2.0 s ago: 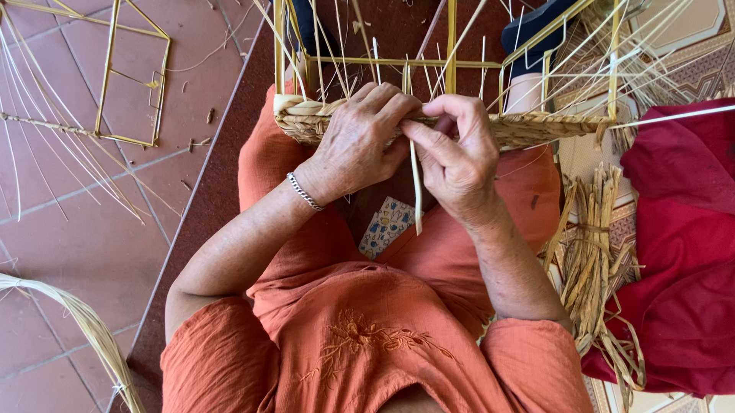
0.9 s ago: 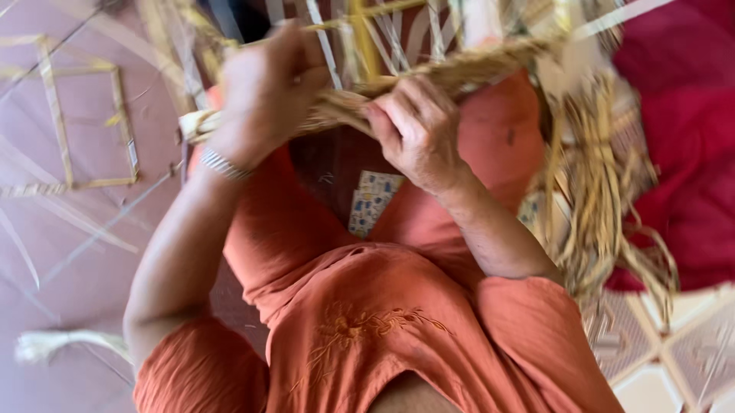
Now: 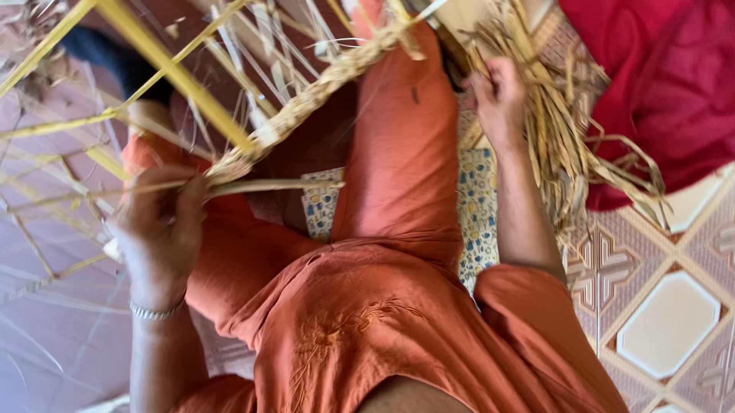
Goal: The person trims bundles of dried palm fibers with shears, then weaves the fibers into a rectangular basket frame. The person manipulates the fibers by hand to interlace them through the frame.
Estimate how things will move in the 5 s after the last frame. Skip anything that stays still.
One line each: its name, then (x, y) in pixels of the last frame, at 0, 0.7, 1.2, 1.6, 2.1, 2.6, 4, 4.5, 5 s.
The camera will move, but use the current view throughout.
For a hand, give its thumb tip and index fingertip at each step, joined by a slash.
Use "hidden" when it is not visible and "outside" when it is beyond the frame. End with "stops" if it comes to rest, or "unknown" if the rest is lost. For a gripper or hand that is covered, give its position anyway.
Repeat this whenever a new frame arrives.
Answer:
rectangular yellow basket frame with woven base: (235, 103) (257, 105) (254, 103) (253, 99) (256, 96) (261, 97) (232, 95) (237, 106) (237, 106)
bundle of dried tan palm fibers: (546, 126) (546, 126) (546, 126) (546, 126) (546, 126) (546, 126) (563, 120) (540, 137) (512, 150)
long tan palm fiber strand: (477, 63) (373, 138) (380, 149) (304, 137) (282, 164) (334, 192) (333, 203) (334, 191) (334, 191)
thin brown fiber tie: (511, 75) (511, 75) (511, 75) (511, 75) (511, 75) (511, 75) (531, 68) (530, 108) (496, 127)
left hand: (199, 181)/(190, 179) (218, 215)/(205, 208) (203, 171)/(130, 140) (222, 185)/(209, 148) (217, 167)/(207, 154) (241, 160)/(228, 162) (212, 182)/(177, 163) (410, 206)/(413, 182) (476, 129)/(471, 118)
right hand: (475, 74)/(480, 72) (219, 186)/(226, 175) (262, 206)/(246, 172) (258, 162)/(256, 150) (243, 146)/(243, 143) (254, 149)/(271, 126) (520, 84)/(560, 58) (508, 110)/(542, 114) (509, 152)/(510, 151)

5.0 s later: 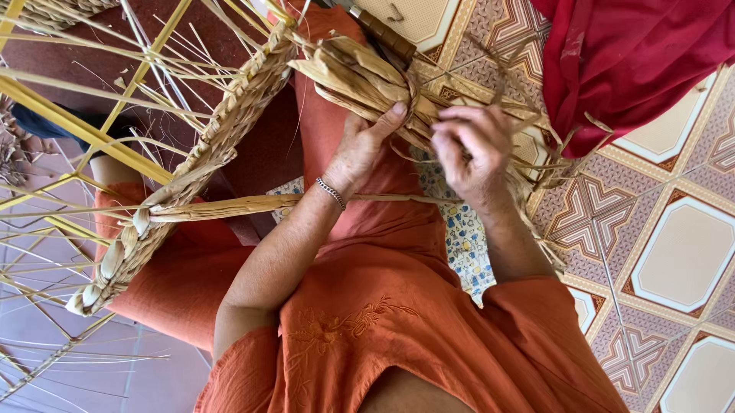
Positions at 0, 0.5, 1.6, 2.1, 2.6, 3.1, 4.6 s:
rectangular yellow basket frame with woven base: (155, 143) (155, 143) (155, 143) (155, 143) (155, 143) (170, 142) (182, 136)
bundle of dried tan palm fibers: (431, 120) (433, 137) (550, 93) (527, 99) (337, 187) stops
long tan palm fiber strand: hidden hidden hidden (461, 68) (414, 52) (230, 172) (299, 152)
thin brown fiber tie: (411, 101) (425, 113) (440, 112) (441, 153) hidden hidden hidden
left hand: (397, 107)/(400, 96) (416, 122)/(416, 108) (424, 130)/(427, 111) (401, 209)/(406, 193) (233, 252)/(226, 241) (146, 209)/(127, 205) (181, 205)/(158, 172)
right hand: (436, 122)/(437, 121) (439, 106)/(440, 104) (487, 99)/(522, 29) (427, 77)/(430, 72) (410, 56)/(408, 45) (190, 194)/(186, 182) (184, 153)/(193, 142)

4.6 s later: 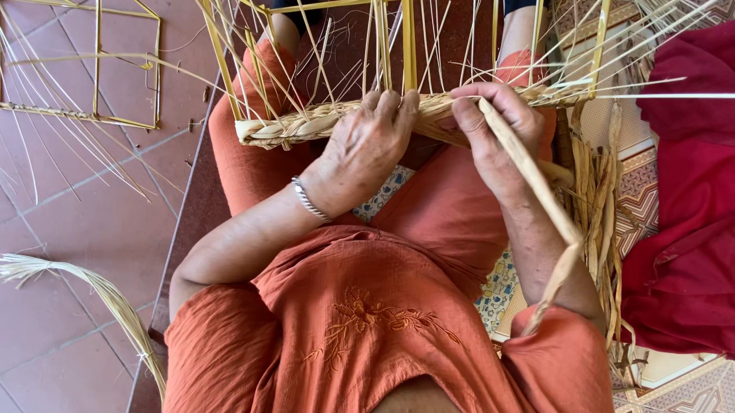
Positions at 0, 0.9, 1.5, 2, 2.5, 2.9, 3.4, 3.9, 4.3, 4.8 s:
rectangular yellow basket frame with woven base: (408, 75) (410, 58) (410, 64) (407, 60) (401, 49) stops
long tan palm fiber strand: (454, 138) (457, 112) (461, 112) (424, 124) (432, 127) (474, 161) (492, 154) (458, 156) (496, 123) (504, 105)
long tan palm fiber strand: (534, 178) (399, 14) (442, 5) (440, 93) (464, 132) (573, 157) (545, 164) (623, 165) (567, 154) (503, 143)
left hand: (385, 124)/(408, 91) (392, 104)/(395, 91) (405, 129)/(397, 80) (401, 108)/(400, 83) (394, 97)/(400, 77) (390, 99)/(406, 63) (437, 86)/(453, 76) (436, 112)/(459, 67) (441, 118)/(449, 102) (451, 107)/(452, 88)
right hand: (458, 102)/(458, 98) (426, 21)/(420, 3) (447, 15)/(440, 19) (445, 121)/(444, 115) (480, 152)/(467, 143) (691, 199)/(655, 182) (510, 170)/(521, 160) (474, 181)/(489, 157) (510, 111)/(530, 96) (513, 113)/(528, 105)

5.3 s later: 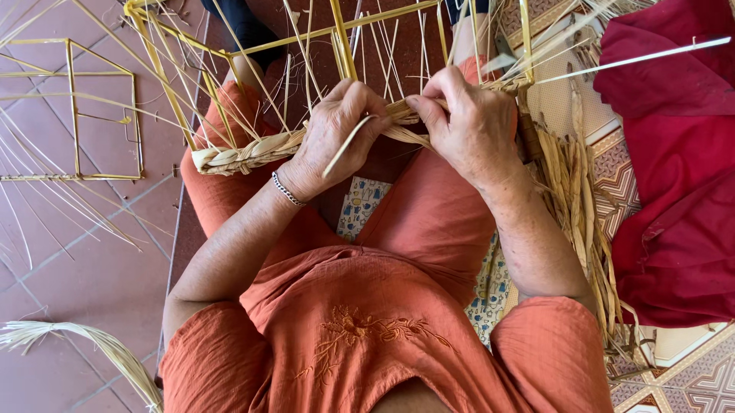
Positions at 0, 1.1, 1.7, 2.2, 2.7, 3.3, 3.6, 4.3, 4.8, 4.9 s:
long tan palm fiber strand: (402, 111) (413, 137) (438, 133) (447, 143) (481, 114) (557, 116) (439, 130) (468, 144) (489, 155) (486, 146)
long tan palm fiber strand: (413, 138) (419, 126) (541, 115) (593, 192) (451, 139) (429, 123) (440, 110) (542, 135) (495, 104) (503, 99)
left hand: (388, 119)/(372, 115) (387, 80)/(396, 57) (407, 88)/(402, 94) (408, 143)/(432, 99) (409, 130)/(411, 107) (406, 88)/(394, 90) (409, 70)/(397, 67) (414, 134)/(437, 101) (427, 116)/(439, 83) (423, 113)/(437, 85)
right hand: (413, 100)/(433, 97) (416, 157)/(432, 143) (433, 98)/(439, 75) (464, 154)/(474, 146) (452, 112)/(476, 98) (429, 89)/(454, 101) (435, 113)/(454, 103) (468, 128)/(486, 117) (513, 106)/(544, 124) (520, 96)/(541, 107)

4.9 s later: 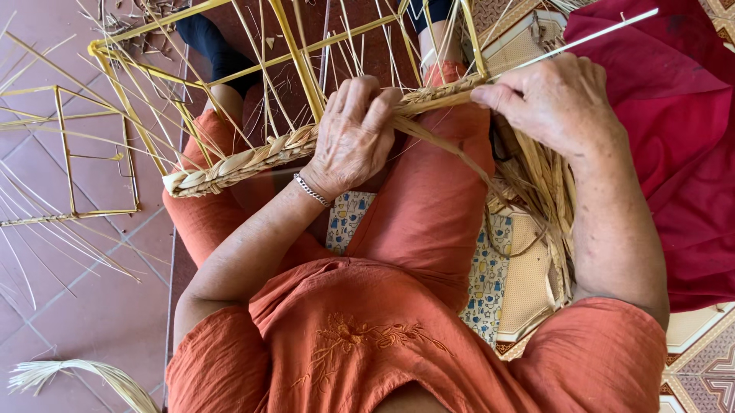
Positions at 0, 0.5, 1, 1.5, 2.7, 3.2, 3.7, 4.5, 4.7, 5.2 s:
rectangular yellow basket frame with woven base: (310, 96) (310, 95) (307, 96) (308, 92) (313, 95) (311, 92) (315, 91) (313, 88) (308, 90) (304, 115)
long tan palm fiber strand: (448, 147) (431, 136) (414, 126) (460, 119) (542, 116) (446, 118) hidden hidden hidden hidden
long tan palm fiber strand: (459, 100) (511, 89) (425, 114) hidden hidden (464, 110) (592, 130) (500, 88) (493, 83) hidden
left hand: (384, 121)/(392, 93) (384, 122)/(382, 119) (387, 82)/(369, 50) (396, 133)/(419, 95) (404, 93)/(402, 87) (409, 72)/(379, 27) (418, 106)/(437, 77) (435, 109)/(437, 95) (434, 99)/(438, 87) (437, 148)/(424, 146)
right hand: (476, 96)/(499, 104) (399, 87)/(423, 88) (417, 128)/(433, 104) (470, 122)/(483, 107) (424, 81)/(452, 83) (433, 134)/(456, 107) (490, 124)/(513, 118) (449, 92)/(475, 82) (454, 86)/(490, 79) (449, 156)/(479, 160)

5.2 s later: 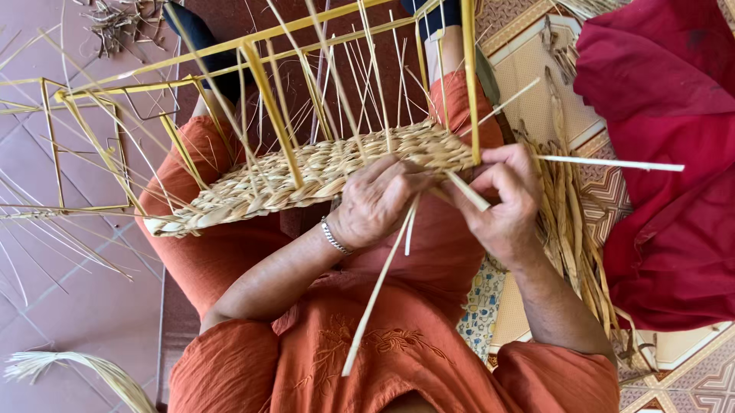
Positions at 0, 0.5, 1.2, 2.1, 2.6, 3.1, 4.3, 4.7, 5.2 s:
rectangular yellow basket frame with woven base: (293, 138) (300, 148) (309, 174) (308, 173) (302, 164) (291, 124) (290, 107) (293, 104) (301, 104)
short pale reed stick: (467, 190) (459, 198) (468, 202) (454, 243) (445, 113) hidden hidden hidden hidden
left hand: (434, 177)/(420, 177) (427, 171)/(424, 160) (421, 239)/(437, 217) (420, 238)/(429, 223) (423, 202)/(429, 181) (426, 103)/(419, 82) (460, 129)/(444, 125) (455, 123)/(468, 85) (449, 106)/(442, 99)
right hand: (446, 183)/(478, 189) (457, 189)/(482, 176) (462, 223)/(451, 233) (454, 256)/(447, 266) (439, 122)/(439, 137) (568, 150)/(569, 143) (495, 99)/(531, 100) (537, 105)/(536, 110) (471, 108)/(501, 106)

